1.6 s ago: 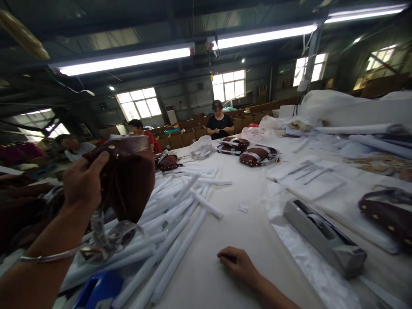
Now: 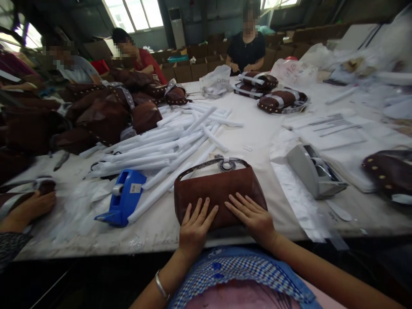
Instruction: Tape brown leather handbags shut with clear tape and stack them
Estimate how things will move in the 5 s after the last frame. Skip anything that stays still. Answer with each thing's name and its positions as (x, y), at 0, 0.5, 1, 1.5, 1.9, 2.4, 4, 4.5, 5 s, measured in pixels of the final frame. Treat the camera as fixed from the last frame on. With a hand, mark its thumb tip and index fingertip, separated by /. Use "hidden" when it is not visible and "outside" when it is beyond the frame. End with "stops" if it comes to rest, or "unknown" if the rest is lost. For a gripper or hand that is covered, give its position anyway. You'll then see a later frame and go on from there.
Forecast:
brown leather handbag: (220, 197) (217, 196) (217, 193) (215, 194) (215, 189) (216, 189) (217, 189) (223, 192) (230, 195)
left hand: (202, 221)/(217, 208) (186, 225)/(204, 206) (190, 221)/(205, 207) (203, 213)/(218, 201) (208, 214)/(218, 202) (207, 195)/(205, 180) (204, 196)/(204, 181) unknown
right hand: (242, 211)/(228, 204) (246, 212)/(228, 205) (243, 206)/(230, 205) (232, 208)/(222, 189) (216, 204)/(208, 189) (217, 199)/(207, 185) (261, 186)/(240, 192) unknown

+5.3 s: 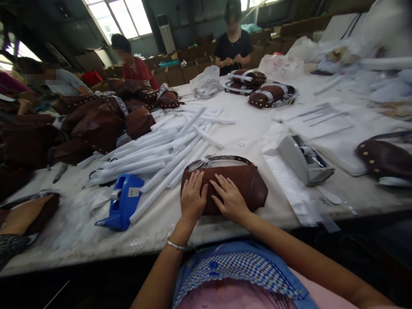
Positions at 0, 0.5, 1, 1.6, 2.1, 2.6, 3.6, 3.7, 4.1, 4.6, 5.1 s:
white foam tube: (207, 137) (207, 137) (207, 137) (207, 137) (207, 137) (208, 133) (210, 126) (210, 129) (223, 131) (220, 179) (254, 206)
left hand: (202, 188)/(202, 176) (201, 201)/(199, 187) (213, 195)/(215, 181) (183, 206)/(191, 214) (186, 205)/(185, 209) (216, 193)/(216, 178) (220, 193)/(215, 180) (218, 193)/(215, 180) (215, 192)/(215, 178) (215, 194)/(214, 181) (223, 214)/(225, 191)
right hand: (215, 195)/(210, 182) (224, 201)/(222, 183) (225, 198)/(222, 181) (225, 196)/(222, 179) (225, 196)/(222, 179) (233, 194)/(227, 177) (218, 135)/(221, 133) (220, 136)/(222, 134) (243, 146)/(241, 137) (252, 191)/(244, 182) (284, 221)/(276, 207)

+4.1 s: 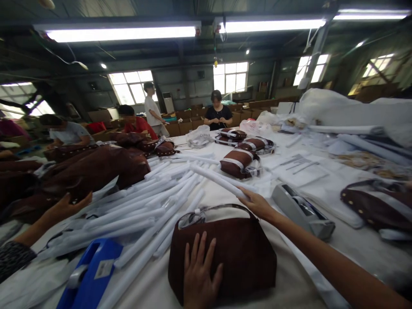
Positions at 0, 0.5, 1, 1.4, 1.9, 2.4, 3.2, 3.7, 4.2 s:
brown leather handbag: (223, 256) (220, 257) (222, 255) (223, 255) (223, 256) (223, 258) (221, 255) (217, 255) (213, 251)
white foam tube: (219, 181) (221, 241) (268, 284) outside (277, 278) (278, 278) (280, 279) (277, 272) (262, 250)
left hand: (216, 260)/(215, 240) (216, 263)/(213, 243) (229, 301)/(228, 259) (220, 285)/(231, 255) (218, 294)/(230, 258) (215, 291)/(237, 273) (228, 286)/(245, 266) (224, 283)/(239, 263) (216, 273)/(226, 256)
right hand: (239, 197)/(236, 187) (259, 257)/(248, 245) (311, 308)/(294, 284) outside (259, 303)/(244, 294) (263, 298)/(249, 281) (286, 295)/(278, 276) (271, 289)/(264, 267) (272, 289)/(262, 253)

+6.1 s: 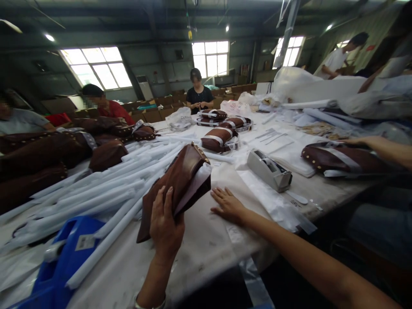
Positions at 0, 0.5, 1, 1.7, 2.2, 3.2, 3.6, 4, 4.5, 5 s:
brown leather handbag: (176, 189) (199, 205) (200, 208) (195, 205) (196, 204) (196, 203) (196, 202) (197, 202) (195, 204) (194, 205)
translucent plastic strip: (233, 230) (238, 240) (235, 236) (213, 182) (216, 190) (218, 197) stops
left hand: (179, 207)/(171, 189) (202, 222)/(214, 203) (214, 219)/(219, 206) (203, 218)/(213, 203) (204, 219)/(213, 202) (212, 222)/(224, 209) (211, 221)/(223, 208) (213, 222)/(224, 210) (216, 223)/(222, 215) (216, 222)/(221, 217)
right hand: (211, 210)/(210, 195) (234, 163)/(230, 159) (202, 178)/(203, 173) (216, 186)/(213, 182) (228, 218)/(218, 212) (244, 261)/(224, 254) (246, 256)/(234, 257) (250, 238)/(236, 237) (226, 196)/(219, 196) (215, 190)/(215, 191)

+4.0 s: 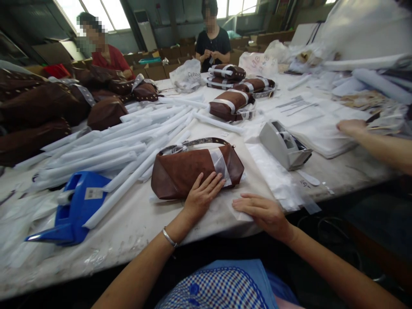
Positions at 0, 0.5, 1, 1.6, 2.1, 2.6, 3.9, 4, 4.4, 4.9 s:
piece of clear tape: hidden hidden hidden hidden hidden hidden (233, 176) (222, 168) (219, 166) (219, 165)
right hand: (247, 211)/(234, 208) (229, 169)/(221, 167) (218, 161)/(218, 162) (222, 156)/(223, 157) unknown

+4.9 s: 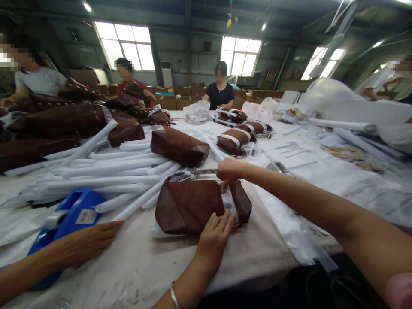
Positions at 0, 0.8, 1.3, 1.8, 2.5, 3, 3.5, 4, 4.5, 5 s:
brown leather handbag: (202, 204) (205, 203) (207, 205) (207, 199) (204, 194) (216, 193) (212, 191) (205, 190) (185, 176) (213, 186)
white foam tube: hidden hidden hidden hidden (218, 212) (226, 209) (222, 208) (212, 201) (182, 182) (223, 199)
translucent plastic strip: (229, 203) (233, 212) (230, 199) (229, 192) (222, 183) (228, 188) (226, 186) (218, 178) (191, 164) (228, 172)
translucent plastic strip: hidden hidden hidden hidden (274, 204) (268, 214) (261, 227) (253, 242) (228, 269) hidden
left hand: (224, 225)/(235, 213) (204, 231)/(214, 216) (170, 239)/(188, 217) (183, 239)/(187, 215) (174, 235)/(181, 214) (173, 243)/(185, 215) (170, 242)/(180, 213) (175, 230)/(174, 207) (170, 217)/(149, 201) (178, 225)/(180, 211)
right hand: (222, 190)/(226, 183) (214, 190)/(209, 179) (234, 215)/(232, 228) (222, 221)/(216, 216) (273, 217)/(267, 206) unknown

